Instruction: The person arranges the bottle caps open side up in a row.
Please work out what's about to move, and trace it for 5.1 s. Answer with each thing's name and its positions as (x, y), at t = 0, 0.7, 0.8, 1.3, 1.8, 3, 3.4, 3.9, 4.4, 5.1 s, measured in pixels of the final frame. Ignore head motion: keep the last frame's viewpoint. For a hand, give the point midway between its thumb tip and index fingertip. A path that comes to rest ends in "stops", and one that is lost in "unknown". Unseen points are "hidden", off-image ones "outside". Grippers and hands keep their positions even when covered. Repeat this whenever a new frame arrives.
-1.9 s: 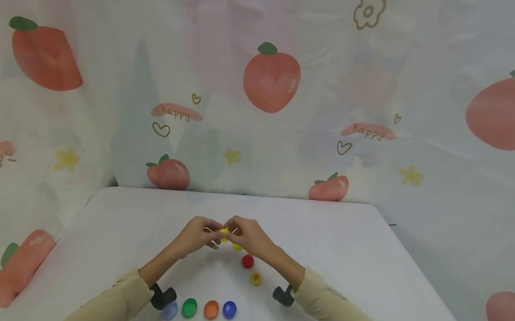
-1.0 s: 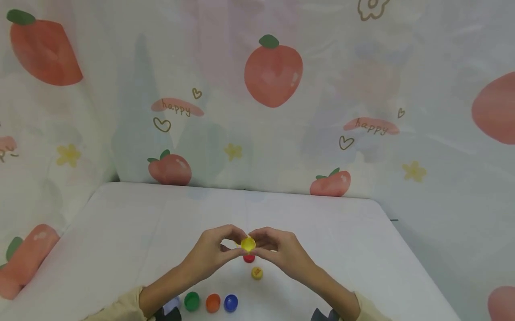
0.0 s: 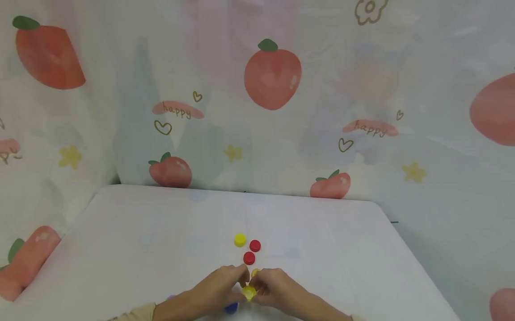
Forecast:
yellow bottle cap: (249, 292) (247, 299) (247, 300) stops
bright yellow bottle cap: (240, 240) (240, 240) (240, 240) (240, 240) (240, 240) (240, 240) (240, 240) (241, 235) (246, 232) (253, 248)
left hand: (258, 290) (257, 298) (256, 299) (257, 301) (257, 298) (247, 241) (247, 242) (249, 233) (254, 234) (259, 248)
right hand: (261, 293) (258, 299) (258, 299) (259, 300) (261, 301) (253, 239) (251, 240) (253, 235) (255, 233) (261, 250)

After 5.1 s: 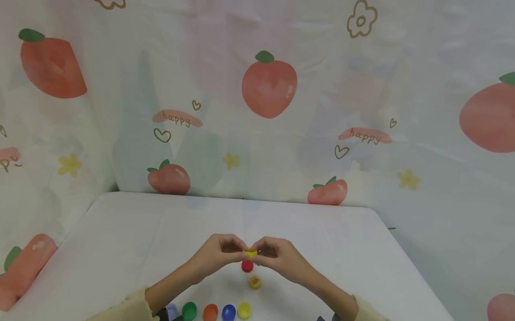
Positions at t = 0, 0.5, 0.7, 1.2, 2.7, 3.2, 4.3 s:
bright yellow bottle cap: (251, 253) (253, 275) (254, 286) (258, 300) (264, 308) stops
left hand: (257, 253) (261, 275) (262, 285) (266, 297) (258, 283) (260, 280) (262, 282)
right hand: (259, 255) (260, 276) (263, 286) (267, 301) (273, 294) (271, 278) (265, 279)

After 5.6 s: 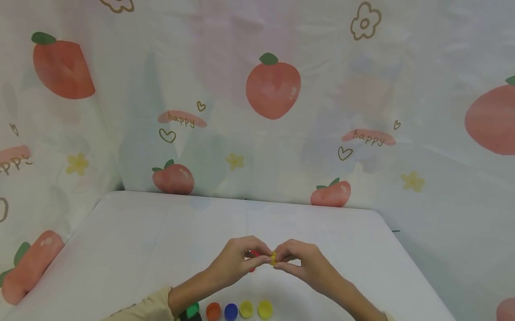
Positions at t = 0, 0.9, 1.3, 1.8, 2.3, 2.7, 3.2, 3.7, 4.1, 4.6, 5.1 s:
gold bottle cap: (274, 259) (280, 289) (281, 296) (282, 301) (282, 305) stops
red bottle cap: (251, 268) (251, 268) (251, 268) (251, 268) (251, 268) (251, 268) (251, 268) (251, 268) (250, 262) (251, 258) (260, 224)
left hand: (281, 257) (284, 290) (286, 300) (285, 305) (286, 309) (284, 301) (254, 261) (254, 260) (255, 265) (256, 258) (265, 227)
right hand: (285, 265) (287, 286) (288, 297) (288, 300) (290, 304) (289, 305) (281, 283) (266, 266) (263, 266) (260, 259) (269, 229)

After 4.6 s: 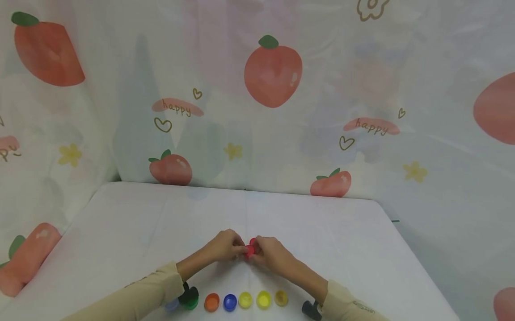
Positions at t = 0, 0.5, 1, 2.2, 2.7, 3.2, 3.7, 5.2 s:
red bottle cap: (249, 251) (259, 219) (266, 231) (296, 289) (296, 294) stops
red bottle cap: (253, 242) (253, 242) (253, 242) (253, 242) (253, 242) (253, 242) (253, 242) (259, 230)
left hand: (256, 250) (264, 221) (273, 231) (301, 285) (301, 292) (300, 294) (279, 261) (267, 229)
right hand: (259, 252) (268, 223) (277, 232) (305, 291) (305, 296) (305, 296) (306, 279) (268, 232)

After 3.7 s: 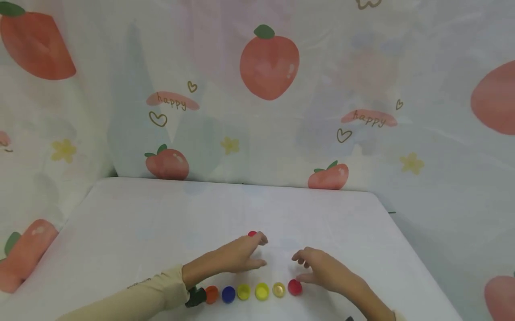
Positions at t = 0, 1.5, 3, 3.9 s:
red bottle cap: (252, 234) (256, 224) (295, 262) hidden
left hand: (276, 254) (265, 223) (301, 263) unknown
right hand: (303, 271) (266, 226) (302, 264) unknown

